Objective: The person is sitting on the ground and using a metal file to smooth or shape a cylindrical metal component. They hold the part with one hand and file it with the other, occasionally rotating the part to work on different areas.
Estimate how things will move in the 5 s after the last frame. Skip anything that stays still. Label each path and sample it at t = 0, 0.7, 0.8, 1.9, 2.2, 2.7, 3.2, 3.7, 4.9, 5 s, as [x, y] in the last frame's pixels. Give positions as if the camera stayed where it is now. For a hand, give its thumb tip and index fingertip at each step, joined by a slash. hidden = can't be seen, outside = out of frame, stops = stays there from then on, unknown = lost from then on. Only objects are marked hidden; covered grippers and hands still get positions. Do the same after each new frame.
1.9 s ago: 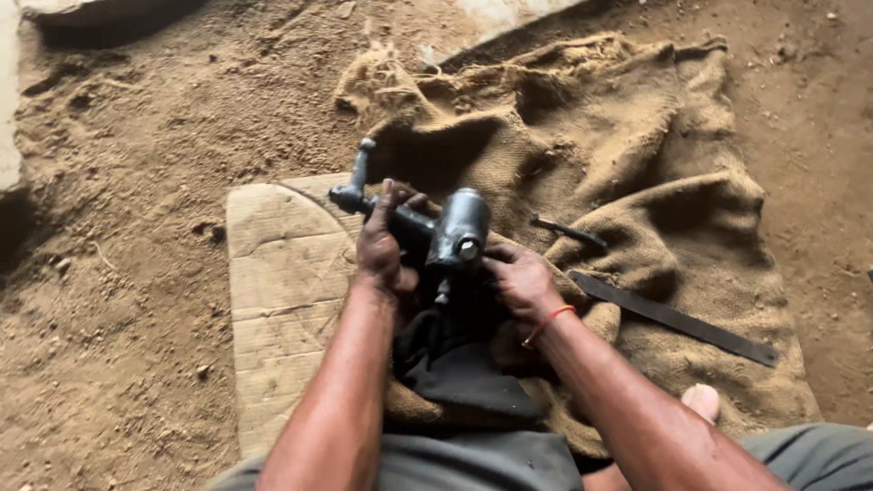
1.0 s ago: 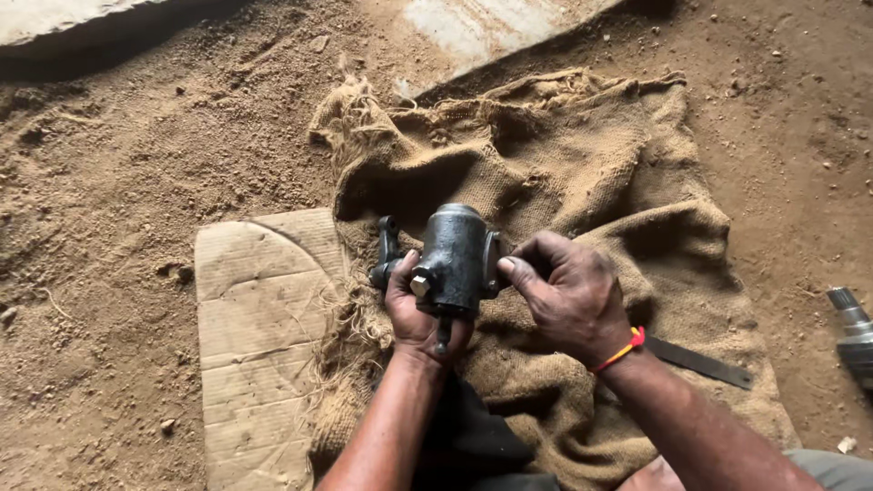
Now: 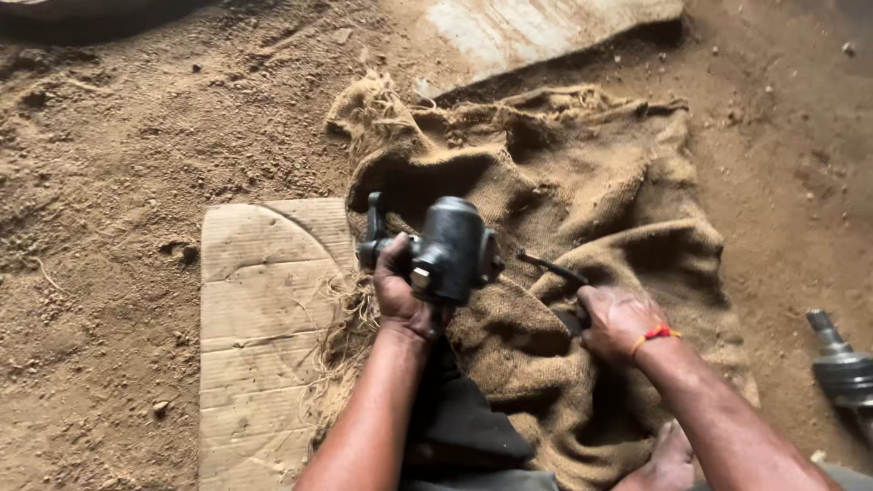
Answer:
long flat metal file blade: [573, 325] [533, 274] [734, 376] [673, 323] [670, 322] [665, 296] [649, 283] [606, 291] stops
left hand: [398, 235]/[409, 239] [394, 249]/[404, 244] [395, 245]/[401, 244] [399, 244]/[415, 240] [399, 243]/[420, 236] [401, 243]/[423, 236] [399, 244]/[428, 232] stops
right hand: [590, 329]/[590, 312] [546, 286]/[530, 257] [546, 286]/[533, 254] [533, 279]/[532, 270] [523, 286]/[526, 264] [527, 282]/[536, 274] [521, 316]/[529, 280] [519, 300]/[515, 269] [505, 262]/[511, 294] [508, 272]/[520, 284]

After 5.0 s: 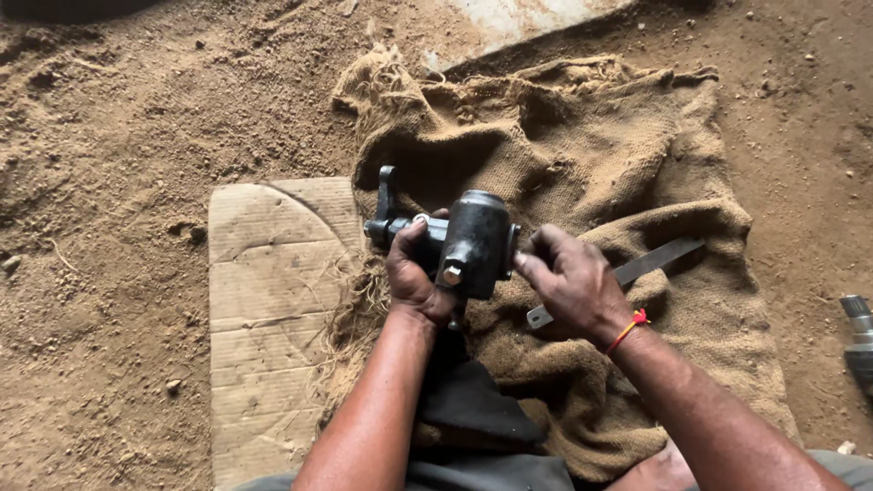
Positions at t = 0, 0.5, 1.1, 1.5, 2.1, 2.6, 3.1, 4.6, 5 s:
dark metal steering gearbox with lever arm: [468, 244] [472, 242] [492, 209] [495, 210] [502, 215] [505, 212] [508, 209] [517, 197] [508, 200]
left hand: [418, 222]/[446, 211] [421, 219]/[446, 211] [489, 206]/[434, 199] [496, 206]/[438, 200] [511, 213]/[451, 198] [508, 206]/[478, 192] [514, 208]/[485, 187] [543, 190]/[500, 159] [521, 200]/[467, 182]
right hand: [523, 254]/[537, 267] [526, 249]/[529, 267] [539, 240]/[520, 260] [535, 255]/[535, 259] [533, 257]/[544, 256] [541, 239]/[534, 259] [540, 240]/[544, 261] [540, 237]/[523, 249] [542, 237]/[529, 253]

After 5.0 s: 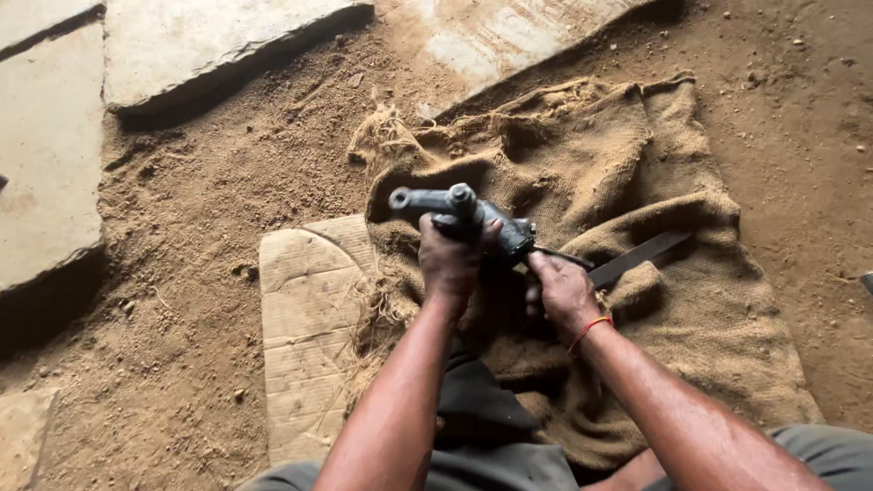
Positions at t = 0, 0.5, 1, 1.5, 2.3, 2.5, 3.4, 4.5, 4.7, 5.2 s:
dark metal steering gearbox with lever arm: [494, 228] [486, 227] [477, 229] [475, 221] [476, 230] [479, 225] stops
left hand: [497, 228]/[451, 218] [484, 223]/[441, 220] [472, 222]/[436, 215] [475, 225]/[438, 216] [481, 222]/[469, 219] [481, 222]/[466, 222] [478, 220]/[460, 214] [476, 217]/[457, 207] [474, 218]/[455, 204] [474, 218]/[450, 204]
right hand: [535, 256]/[528, 273] [526, 252]/[535, 268] [516, 257]/[521, 268] [522, 248]/[520, 261] [512, 255]/[520, 262] [521, 248]/[516, 273] [518, 248]/[524, 265] [508, 258]/[533, 260] [511, 251]/[528, 268] [512, 261]/[528, 265]

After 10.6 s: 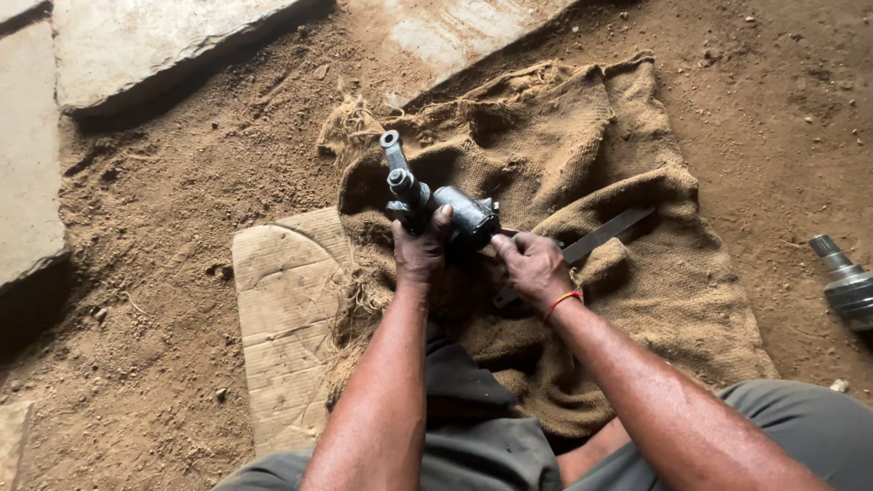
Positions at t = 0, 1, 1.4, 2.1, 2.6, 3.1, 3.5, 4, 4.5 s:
black cloth rag: [460, 376] [460, 376] [460, 376] [460, 376] [460, 376] [460, 376] [460, 376] [445, 360] [429, 191]
left hand: [450, 208]/[437, 202] [451, 208]/[439, 202] [451, 209]/[440, 200] [450, 208]/[441, 200] [448, 208]/[437, 196] [449, 209]/[439, 199] [480, 323]/[419, 279] [443, 341]/[424, 362] [426, 174]/[427, 152]

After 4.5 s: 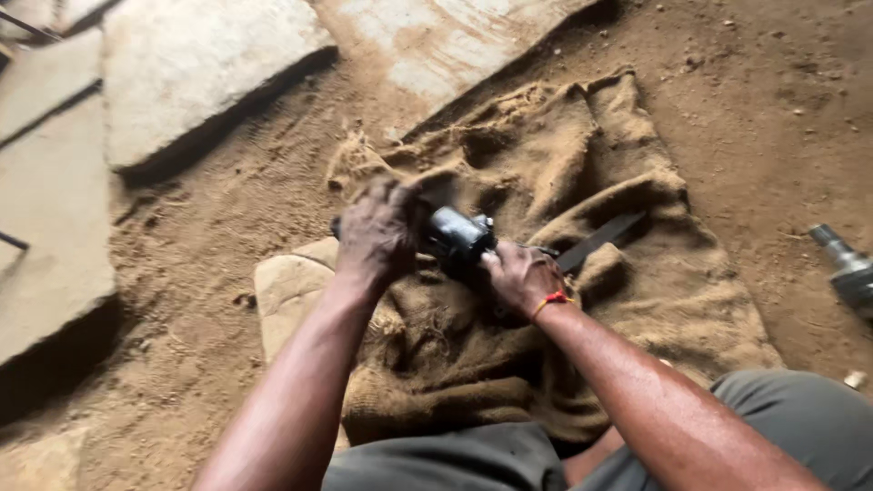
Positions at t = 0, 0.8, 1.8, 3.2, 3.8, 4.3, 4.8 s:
dark metal steering gearbox with lever arm: [454, 235] [449, 231] [477, 232] [447, 275] stops
black cloth rag: [416, 205] [383, 206] [470, 190] [420, 234] [430, 227] stops
left hand: [412, 190]/[412, 170] [366, 197]/[384, 206] [469, 187]/[454, 182] [428, 235]/[414, 233] [435, 233]/[416, 228] [425, 229]/[411, 227] [427, 231]/[411, 225]
right hand: [485, 253]/[499, 255] [488, 250]/[498, 250] [498, 254]/[511, 264] [400, 443]/[420, 453] [410, 443]/[450, 459] [412, 435]/[451, 454] [416, 436]/[456, 449]

